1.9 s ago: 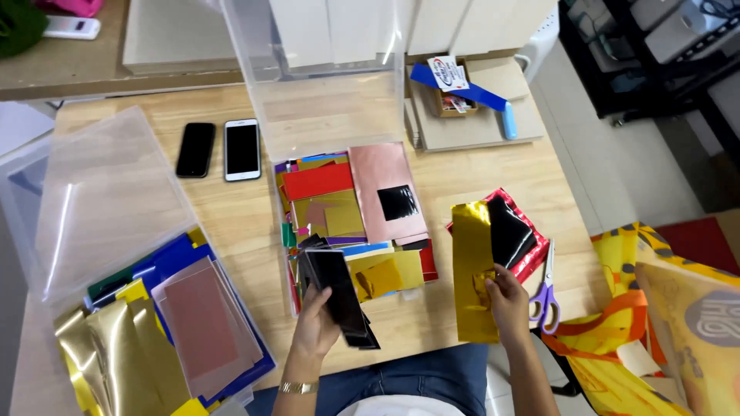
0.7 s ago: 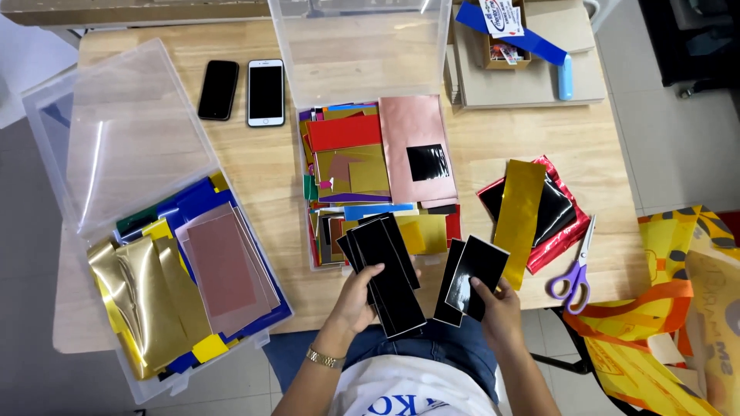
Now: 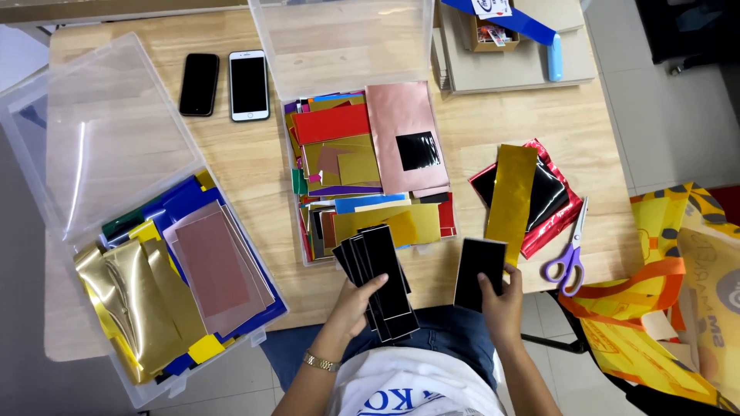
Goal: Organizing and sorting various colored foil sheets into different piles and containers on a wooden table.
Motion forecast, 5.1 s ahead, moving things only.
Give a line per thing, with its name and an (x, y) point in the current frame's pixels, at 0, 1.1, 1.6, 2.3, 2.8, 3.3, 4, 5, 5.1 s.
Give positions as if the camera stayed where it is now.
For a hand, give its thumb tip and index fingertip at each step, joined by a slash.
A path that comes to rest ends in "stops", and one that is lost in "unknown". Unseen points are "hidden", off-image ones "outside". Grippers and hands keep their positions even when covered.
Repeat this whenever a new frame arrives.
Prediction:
stack of black sheets: (378, 281) (379, 281) (288, 278) (299, 288) (326, 280) (300, 292) (372, 267) (391, 285) (392, 284)
narrow black strips: hidden (434, 274) (356, 299) hidden hidden hidden (323, 288) stops
left hand: (387, 277)/(380, 255) (387, 275)/(375, 258) (298, 267)/(272, 259) (310, 283)/(287, 264) (339, 259)/(303, 258) (292, 283)/(284, 273) (382, 264)/(377, 263) (392, 275)/(394, 267) (393, 276)/(392, 268)
right hand: (482, 275)/(498, 266) (442, 275)/(442, 273) (369, 298)/(370, 300) (358, 268)/(363, 277) (413, 255)/(417, 253) (461, 288)/(470, 293) (462, 268)/(468, 262) (464, 287)/(474, 281) (461, 282)/(482, 271)

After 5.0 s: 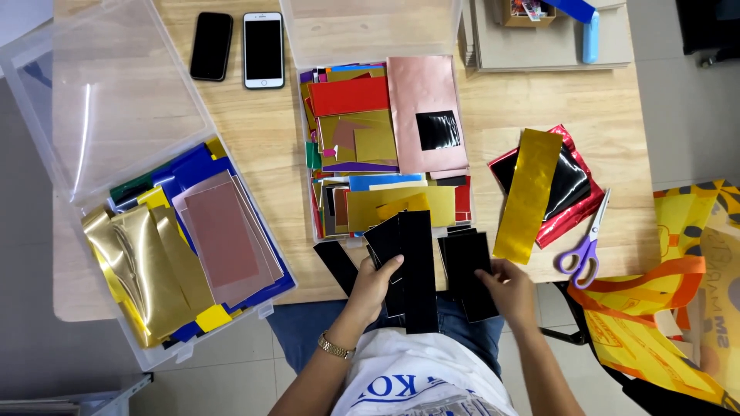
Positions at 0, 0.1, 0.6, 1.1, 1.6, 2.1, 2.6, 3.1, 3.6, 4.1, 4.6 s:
stack of black sheets: (405, 266) (405, 264) (468, 261) (468, 261) (464, 266) (470, 279) (465, 269) (470, 269) (493, 280) (454, 135) (436, 129)
rose-pink foil sheet: (425, 114) (425, 114) (425, 114) (425, 114) (425, 114) (425, 114) (425, 114) (425, 114) (425, 114) (413, 114) (429, 84)
left hand: (406, 255)/(408, 248) (408, 256)/(406, 248) (399, 252)/(425, 245) (413, 257)/(410, 252) (390, 259)/(379, 249) (371, 271)/(373, 258) (367, 287)/(353, 256) (460, 274)/(456, 281) (476, 284)/(469, 295) (409, 128)/(371, 117) (428, 118)/(407, 103)
right hand: (476, 272)/(487, 267) (474, 266)/(497, 257) (491, 271)/(487, 267) (485, 291)/(496, 289) (466, 278)/(488, 275) (453, 261)/(456, 256) (475, 269)/(488, 272) (484, 286)/(494, 283) (495, 280)/(495, 262) (453, 131)/(467, 122) (428, 125)/(441, 115)

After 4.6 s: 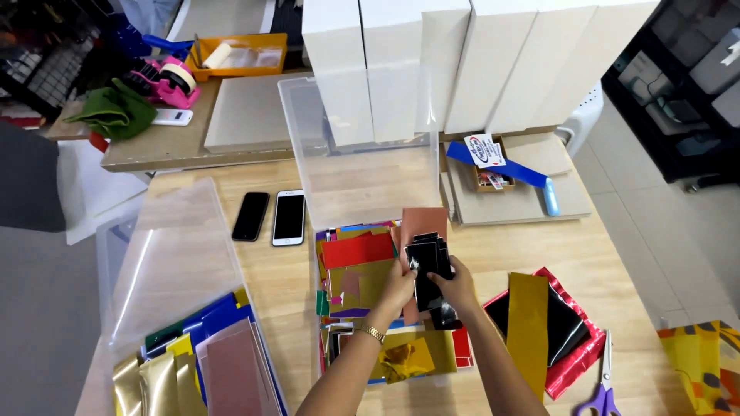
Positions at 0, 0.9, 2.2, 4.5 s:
stack of black sheets: (431, 275) (537, 329) (593, 339) (544, 331)
rose-pink foil sheet: (423, 237) (461, 314) (517, 302) (507, 303)
large glossy black foil sheet: (560, 324) (560, 324) (559, 328) (519, 314)
left hand: (421, 268)/(405, 254) (449, 307)/(440, 284) (521, 308)/(505, 279) outside
right hand: (425, 271)/(436, 262) (536, 331)/(543, 317) (587, 340)/(594, 337) outside

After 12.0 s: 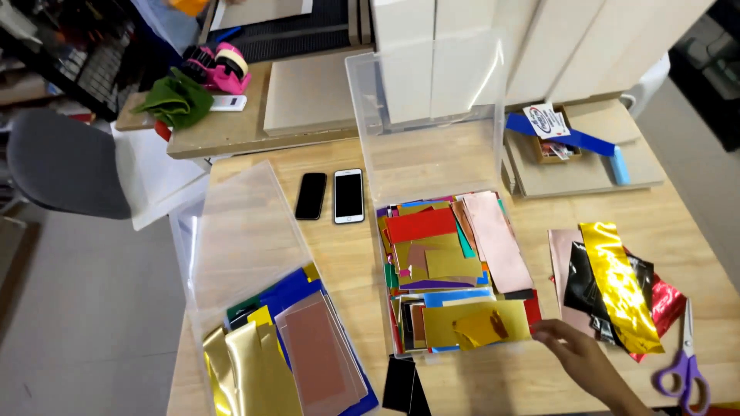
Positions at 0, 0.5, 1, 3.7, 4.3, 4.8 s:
narrow black strips: (405, 386) (405, 386) (405, 386) (356, 413) (524, 408) (531, 410)
right hand: (538, 334)/(531, 330) (531, 298)/(537, 281) (542, 307)/(543, 293) (468, 349)/(468, 330) (582, 395)/(522, 368) outside/(523, 387)

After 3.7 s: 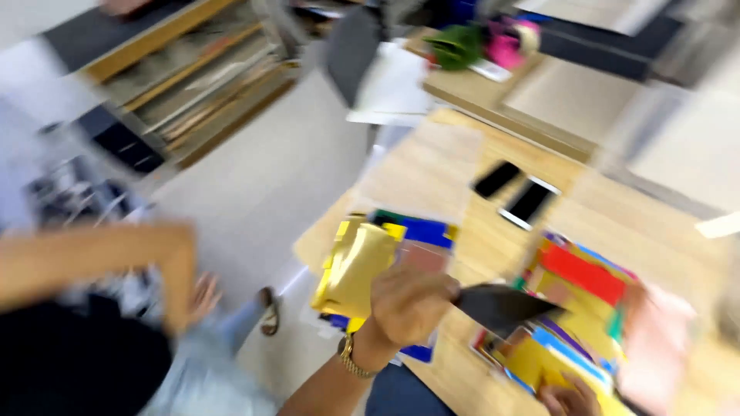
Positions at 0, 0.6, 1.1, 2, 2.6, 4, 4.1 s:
narrow black strips: (503, 307) outside outside outside outside hidden hidden
left hand: (445, 300)/(447, 302) outside outside (497, 382)/(509, 385) (496, 398)/(499, 395) (521, 351)/(534, 321) (518, 356)/(531, 327)
right hand: (542, 404)/(557, 392) outside outside outside outside (611, 340)/(653, 336) (612, 337)/(656, 334)

